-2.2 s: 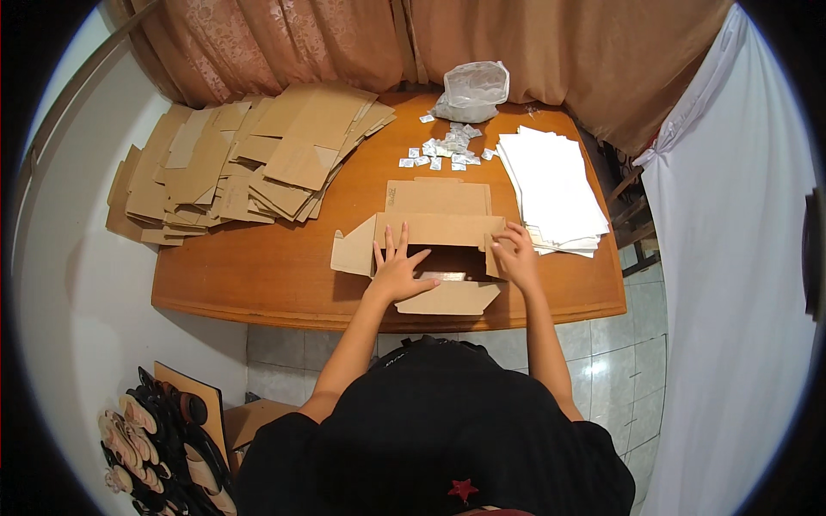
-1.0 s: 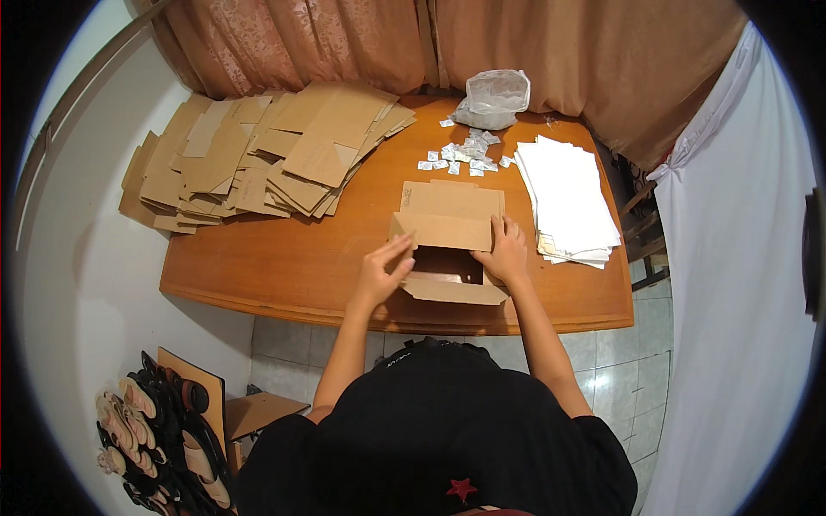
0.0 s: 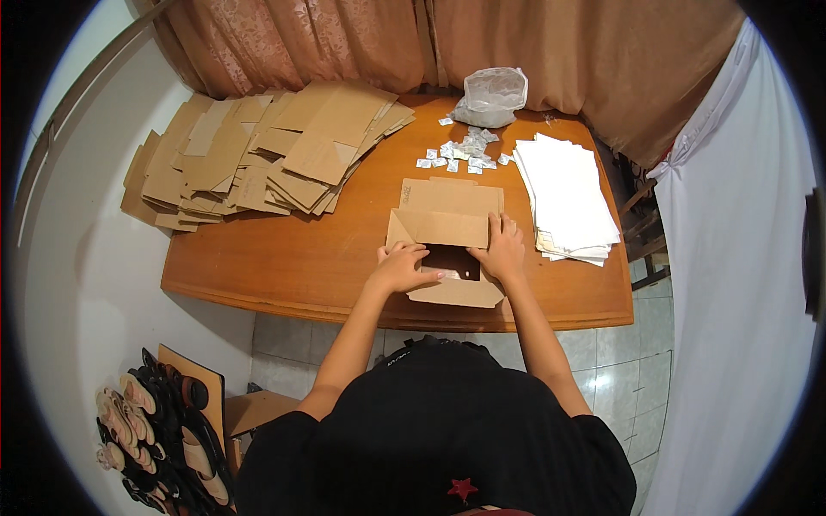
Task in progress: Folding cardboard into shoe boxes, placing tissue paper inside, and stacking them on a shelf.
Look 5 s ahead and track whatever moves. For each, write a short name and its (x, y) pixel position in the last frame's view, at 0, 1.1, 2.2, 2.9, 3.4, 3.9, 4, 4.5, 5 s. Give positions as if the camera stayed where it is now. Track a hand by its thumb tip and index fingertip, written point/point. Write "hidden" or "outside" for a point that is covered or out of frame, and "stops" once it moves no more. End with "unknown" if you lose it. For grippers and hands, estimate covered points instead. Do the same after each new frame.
brown cardboard shoe box: (447, 241) (449, 243) (428, 183) (449, 227) (443, 246) (402, 234) stops
white tissue paper sheet: (568, 195) (568, 195) (568, 195) (568, 195) (568, 195) (568, 195) (571, 193) (576, 200) (526, 186)
left hand: (440, 280)/(423, 255) (418, 247)/(396, 222) (470, 246)/(458, 208) (456, 235)/(456, 212) (456, 229)/(458, 204) (548, 246)/(552, 230) (554, 248)/(557, 232) (555, 207)/(546, 224) (498, 199)/(499, 191)
right hand: (473, 250)/(495, 215) (478, 250)/(493, 217) (508, 206)/(504, 199) (508, 231)/(510, 223) (510, 229)/(512, 223) (562, 257)/(569, 246) (562, 256)/(567, 247) (565, 240)/(568, 237) (520, 243)/(522, 237)

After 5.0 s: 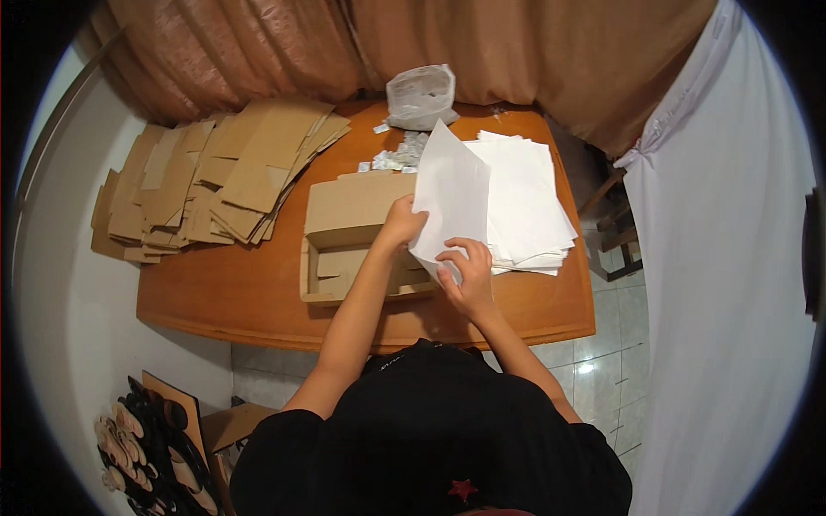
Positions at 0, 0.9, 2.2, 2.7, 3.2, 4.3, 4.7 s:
white tissue paper sheet: (452, 200) (375, 248) (371, 235) stops
left hand: (426, 214)/(429, 204) (375, 280)/(370, 258) (363, 292)/(370, 285) (357, 293)/(360, 285) (336, 227)/(328, 224) (326, 232)/(318, 213) (322, 228)/(312, 208)
right hand: (439, 268)/(442, 261) (384, 224)/(382, 209) (389, 233)/(385, 211) (390, 239)/(386, 213) (391, 238)/(386, 212) (423, 208)/(434, 192) (422, 207)/(438, 189)

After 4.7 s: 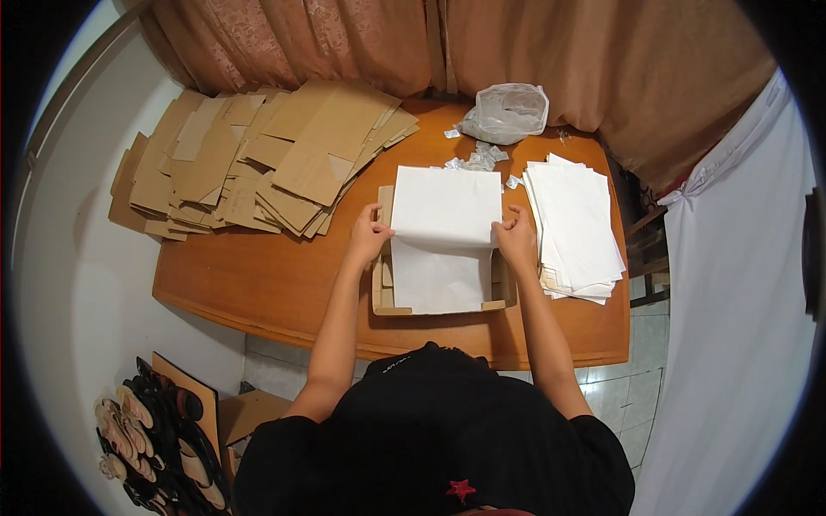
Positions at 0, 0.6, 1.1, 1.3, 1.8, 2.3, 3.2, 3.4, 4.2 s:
white tissue paper sheet: (444, 241) (442, 249) (447, 246) (445, 247) (446, 251) (443, 252) (444, 264) (450, 271) (445, 271)
small silica gel packet: hidden hidden hidden hidden (488, 177) (464, 243) (448, 274) hidden hidden
left hand: (392, 231)/(382, 208) (451, 246)/(456, 218) (457, 265)/(461, 229) (461, 238)/(456, 212) (450, 230)/(442, 213) (408, 211)/(393, 196) (403, 245)/(402, 235) (398, 249)/(401, 250) (392, 269)/(377, 238)
right hand: (497, 224)/(513, 208) (487, 216)/(491, 208) (481, 180)/(481, 171) (476, 182)/(477, 171) (482, 179)/(486, 179) (471, 244)/(471, 237) (500, 242)/(501, 237) (504, 248)/(501, 242) (499, 260)/(508, 240)

